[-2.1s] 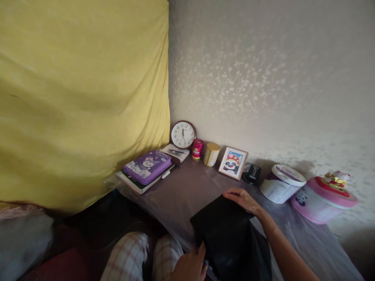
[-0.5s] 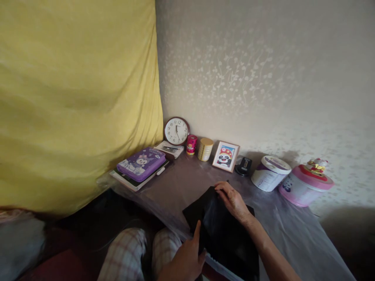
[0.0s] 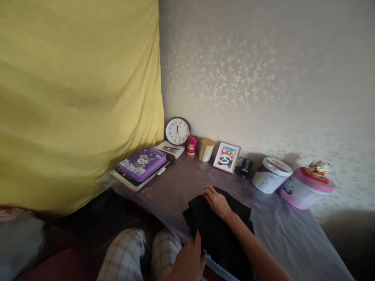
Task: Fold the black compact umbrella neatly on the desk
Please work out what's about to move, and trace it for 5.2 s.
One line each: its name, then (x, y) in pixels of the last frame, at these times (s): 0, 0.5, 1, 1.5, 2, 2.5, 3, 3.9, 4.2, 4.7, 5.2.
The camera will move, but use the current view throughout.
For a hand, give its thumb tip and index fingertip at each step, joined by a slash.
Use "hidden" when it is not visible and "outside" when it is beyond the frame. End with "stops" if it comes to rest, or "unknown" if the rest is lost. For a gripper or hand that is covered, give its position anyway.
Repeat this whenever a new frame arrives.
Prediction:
black compact umbrella: (220, 231) (219, 230) (219, 229) (220, 232) (222, 231) (222, 232) (220, 231) (215, 227) stops
left hand: (202, 256)/(199, 228) (202, 255)/(207, 228) (202, 255)/(203, 227) (203, 254)/(202, 227) (202, 252)/(199, 225) (202, 251)/(199, 225) (203, 250)/(197, 223) (201, 253)/(199, 219) (197, 257)/(210, 229) (200, 254)/(205, 225) (200, 255)/(203, 224)
right hand: (206, 194)/(203, 195) (206, 195)/(203, 197) (209, 208)/(207, 209) (212, 198)/(211, 201) (256, 209)/(250, 203) (252, 235)/(240, 225) (234, 206)/(228, 203) (205, 196)/(202, 195) (205, 196)/(201, 196) (208, 203)/(204, 203) (215, 192)/(211, 189)

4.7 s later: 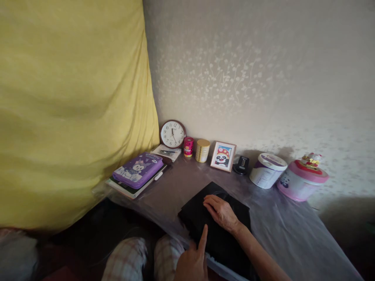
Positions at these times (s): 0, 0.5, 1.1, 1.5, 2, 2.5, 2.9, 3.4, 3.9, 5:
left hand: (201, 257)/(205, 226) (201, 258)/(203, 226) (201, 255)/(199, 224) (201, 254)/(199, 224) (200, 251)/(197, 223) (201, 251)/(198, 227) (200, 253)/(196, 225) (197, 258)/(207, 228) (198, 257)/(204, 227) (196, 257)/(203, 228)
right hand: (207, 204)/(203, 205) (213, 192)/(209, 190) (252, 203)/(246, 198) (253, 234)/(240, 223) (238, 215)/(233, 214) (209, 196)/(205, 194) (205, 197)/(201, 196) (204, 197)/(200, 197) (216, 203)/(211, 200) (210, 183)/(210, 186)

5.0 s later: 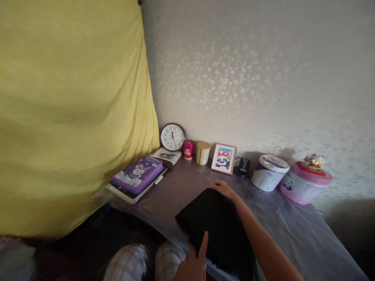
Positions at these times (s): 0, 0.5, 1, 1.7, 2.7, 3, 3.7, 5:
left hand: (197, 265)/(205, 234) (198, 265)/(203, 232) (200, 263)/(200, 230) (200, 262)/(199, 231) (202, 265)/(199, 233) (201, 266)/(196, 231) (200, 265)/(207, 234) (202, 263)/(201, 230)
right hand: (211, 186)/(211, 190) (214, 188)/(212, 191) (230, 190)/(225, 188) (253, 244)/(242, 241) (206, 203)/(201, 201) (205, 203)/(200, 201) (211, 218)/(205, 215) (252, 214)/(246, 208)

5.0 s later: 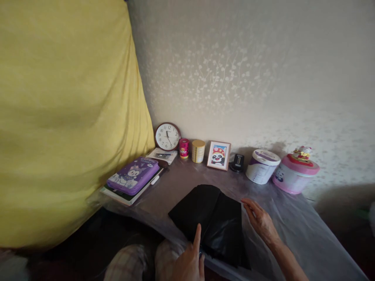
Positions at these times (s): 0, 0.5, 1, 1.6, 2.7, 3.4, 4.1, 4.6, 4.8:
right hand: (246, 207)/(241, 201) (243, 234)/(230, 226) (226, 212)/(220, 209) (199, 200)/(195, 198) (208, 210)/(203, 209) (205, 194)/(202, 192) (221, 212)/(214, 208) (241, 224)/(234, 217) (241, 230)/(232, 221)

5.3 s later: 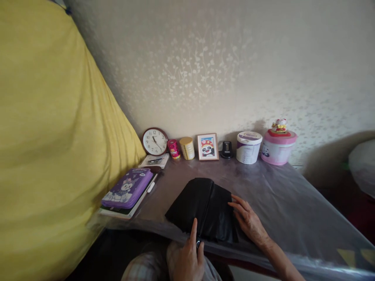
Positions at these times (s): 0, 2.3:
left hand: (198, 242)/(194, 220) (198, 242)/(184, 220)
right hand: (236, 211)/(229, 204) (187, 194)/(182, 195)

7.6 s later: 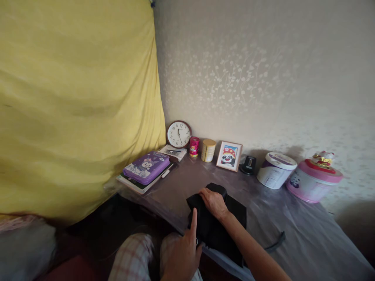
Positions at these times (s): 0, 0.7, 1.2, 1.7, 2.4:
right hand: (201, 193)/(200, 195) (204, 204)/(202, 203) (203, 202)/(200, 202) (236, 198)/(231, 195) (251, 236)/(241, 227)

